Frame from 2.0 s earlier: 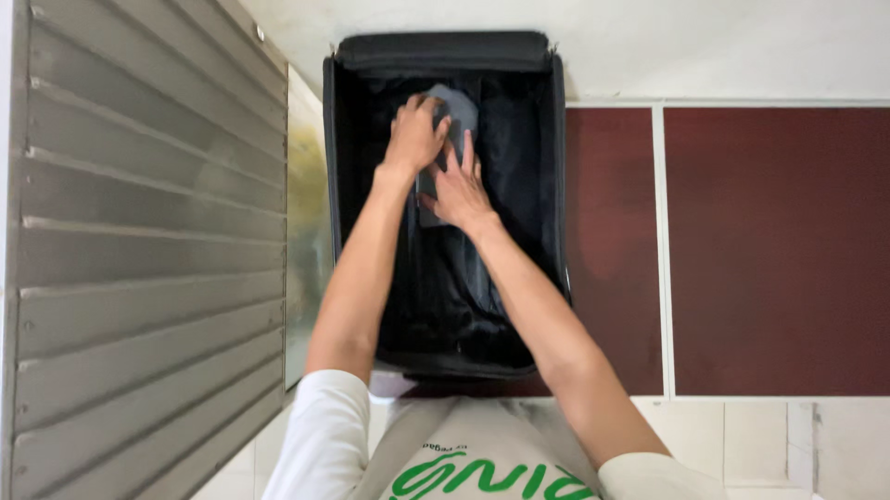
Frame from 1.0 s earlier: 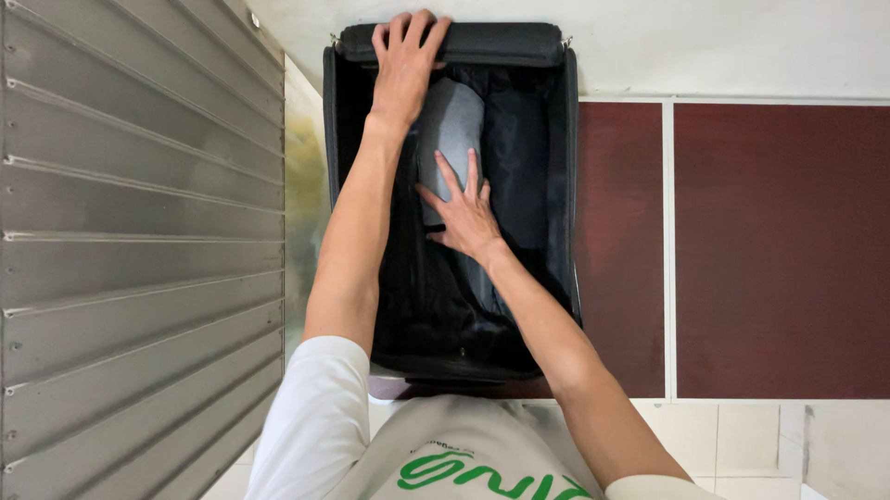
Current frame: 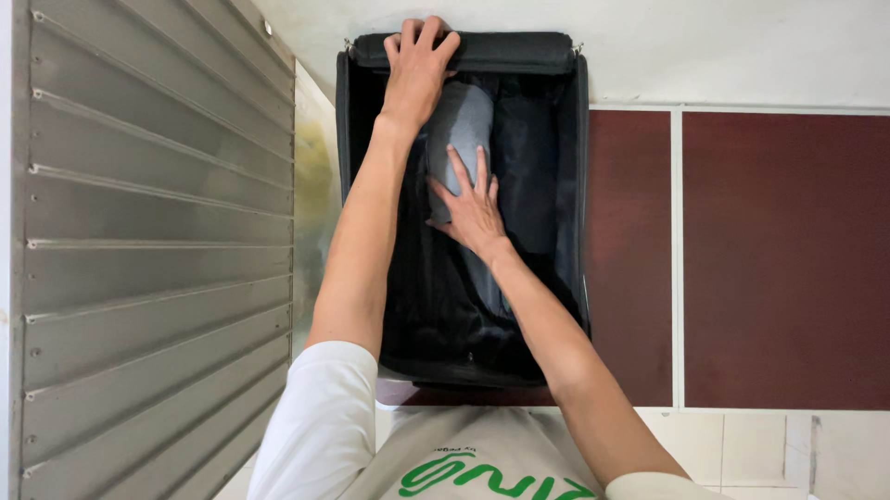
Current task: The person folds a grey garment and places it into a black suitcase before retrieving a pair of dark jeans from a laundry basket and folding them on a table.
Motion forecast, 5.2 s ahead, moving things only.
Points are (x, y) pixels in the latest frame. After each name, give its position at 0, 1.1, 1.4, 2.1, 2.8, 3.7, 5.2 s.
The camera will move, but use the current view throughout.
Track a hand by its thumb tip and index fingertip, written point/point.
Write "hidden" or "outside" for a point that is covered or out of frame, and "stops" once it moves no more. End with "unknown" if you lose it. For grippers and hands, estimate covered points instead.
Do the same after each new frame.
left hand: (449, 73)/(457, 41) (468, 114)/(429, 82) (472, 113)/(432, 79) (465, 119)/(442, 86) (462, 114)/(449, 91) (459, 117)/(428, 95) (435, 104)/(429, 98)
right hand: (429, 225)/(428, 179) (426, 176)/(469, 131) (433, 173)/(474, 131) (439, 175)/(472, 122) (432, 171)/(469, 113) (429, 176)/(469, 118) (442, 120)/(462, 103)

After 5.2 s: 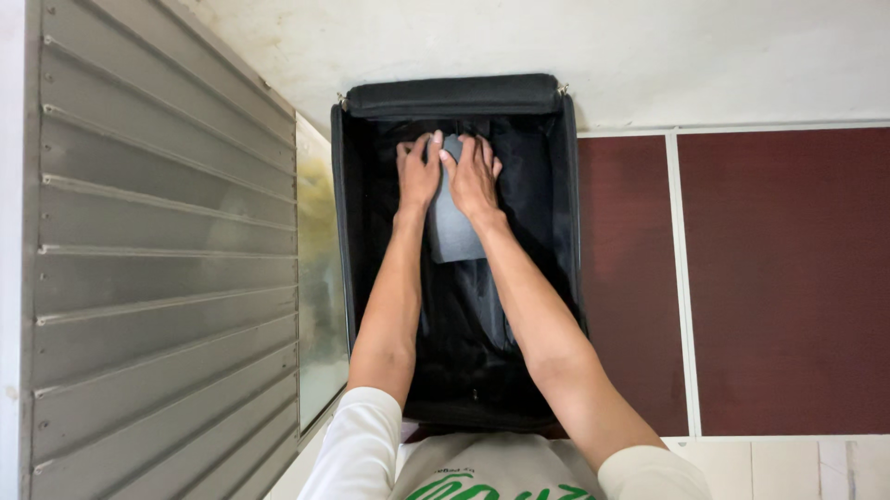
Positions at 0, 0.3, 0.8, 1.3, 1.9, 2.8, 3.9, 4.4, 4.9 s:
rolled grey garment: (456, 197) (455, 192) (463, 183) (437, 183) (429, 190) (428, 192) (407, 176) (396, 187) (396, 187)
left hand: (436, 141)/(430, 136) (439, 137)/(433, 126) (437, 133)/(435, 119) (458, 188)/(418, 163) (459, 208)/(414, 163) (464, 226)/(445, 176) (440, 220)/(437, 177) (417, 222)/(407, 212) (420, 258)/(411, 247)
right hand: (443, 155)/(461, 138) (447, 154)/(461, 134) (445, 205)/(466, 171) (484, 183)/(481, 165) (538, 204)/(542, 139) (515, 180)/(534, 134) (494, 167)/(506, 139) (513, 197)/(522, 177) (522, 245)/(531, 225)

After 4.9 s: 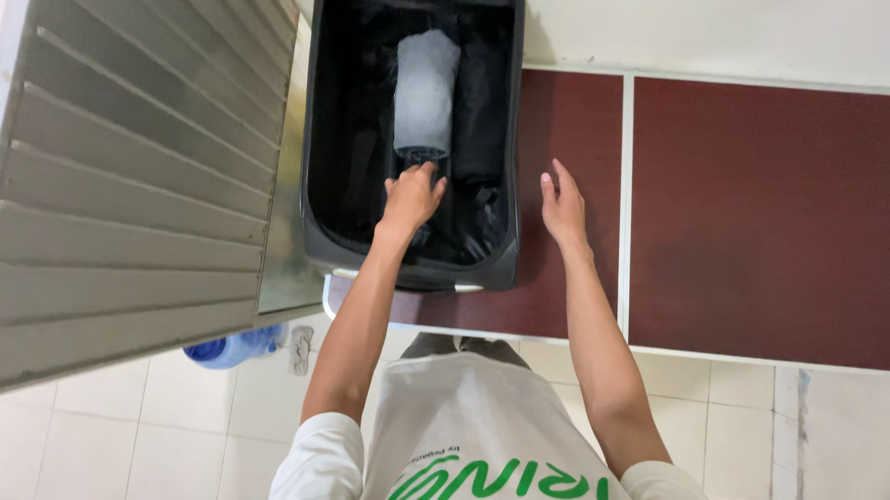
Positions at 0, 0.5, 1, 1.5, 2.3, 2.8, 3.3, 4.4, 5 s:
left hand: (443, 180)/(434, 169) (469, 192)/(467, 184) (568, 213)/(573, 199) (588, 265)/(592, 251) (624, 325)/(629, 317) (695, 326)/(701, 316) (752, 296)/(757, 287) (843, 272)/(848, 264) (818, 256)/(829, 234)
right hand: (546, 176)/(556, 159) (570, 207)/(582, 190) (604, 239)/(619, 222) (628, 283)/(652, 267) (689, 367)/(715, 358) (757, 369)/(784, 361) (801, 334)/(826, 325) (877, 295)/outside (853, 286)/(872, 277)

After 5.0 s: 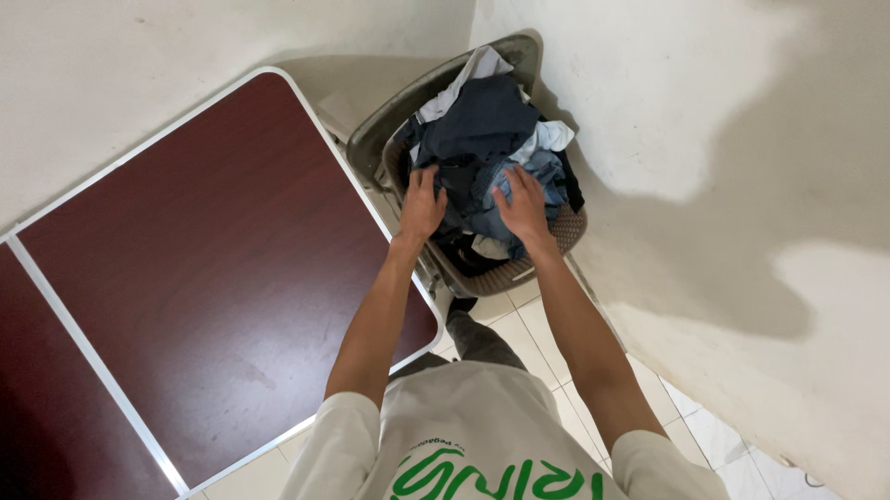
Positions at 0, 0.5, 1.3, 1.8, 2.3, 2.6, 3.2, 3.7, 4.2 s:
dark grey jeans with white pockets: (473, 128) (475, 131) (466, 154) (473, 204) (478, 206) (475, 206) (478, 204) (472, 194) (449, 176)
left hand: (443, 190)/(436, 166) (444, 168)/(426, 137) (473, 193)/(461, 200) (471, 227)/(420, 195) (448, 243)/(428, 209) (445, 248)/(431, 226) (459, 248)/(432, 223) (446, 231)/(427, 204) (419, 210)/(396, 183)
right hand: (495, 189)/(507, 169) (480, 182)/(485, 158) (490, 178)/(501, 145) (499, 244)/(509, 218) (511, 221)/(522, 213) (496, 227)/(545, 194) (520, 213)/(522, 202) (503, 212)/(510, 192) (474, 193)/(504, 158)

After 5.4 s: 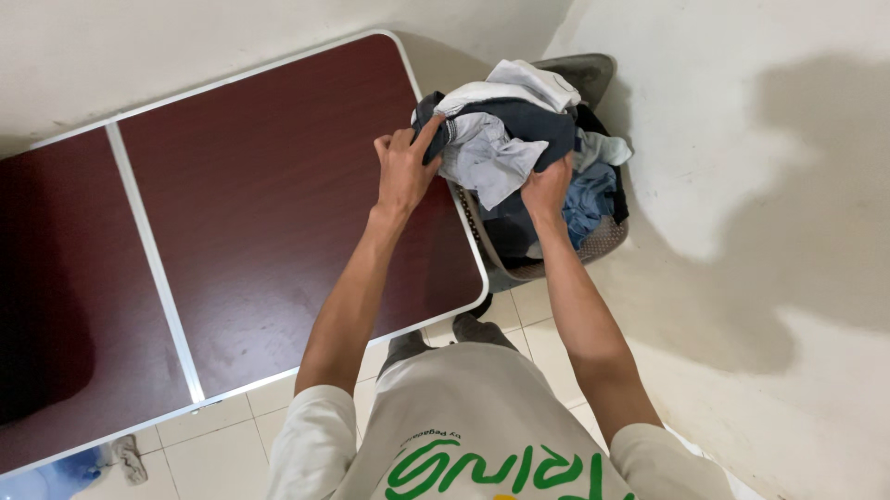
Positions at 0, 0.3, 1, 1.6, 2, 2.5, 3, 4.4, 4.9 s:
dark grey jeans with white pockets: (498, 131) (457, 122) (377, 141) (374, 149) (384, 148) (372, 143) (343, 135) (364, 173) (355, 176)
left hand: (438, 161)/(440, 113) (400, 152)/(397, 106) (305, 182)/(293, 143) (333, 167)/(293, 119) (338, 176)/(330, 139) (298, 174)/(296, 152) (225, 174)/(224, 151) (317, 206)/(296, 176) (311, 217)/(281, 180)
right hand: (516, 153)/(533, 134) (474, 145)/(492, 124) (384, 171)/(399, 133) (460, 166)/(477, 118) (464, 158)/(468, 106) (484, 142)/(479, 111) (421, 122)/(399, 85) (440, 162)/(451, 118) (434, 170)/(441, 121)

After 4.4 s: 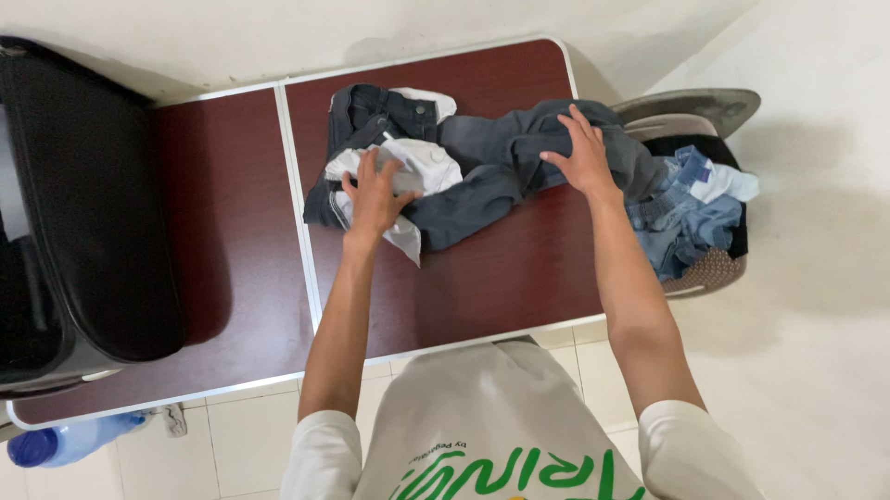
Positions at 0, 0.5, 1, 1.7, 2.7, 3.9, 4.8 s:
dark grey jeans with white pockets: (466, 167) (454, 169) (455, 172) (424, 157) (403, 161) (454, 147) (451, 155)
left hand: (418, 197)/(401, 165) (407, 206)/(383, 168) (405, 209)/(375, 165) (360, 210)/(314, 174) (301, 224)/(250, 204) (382, 247)/(388, 237) (389, 243)/(379, 232)
right hand: (543, 160)/(562, 115) (534, 168)/(548, 118) (549, 159)/(562, 142) (495, 147)/(489, 121) (525, 124)/(562, 106) (398, 278)/(395, 239) (511, 183)/(511, 177)

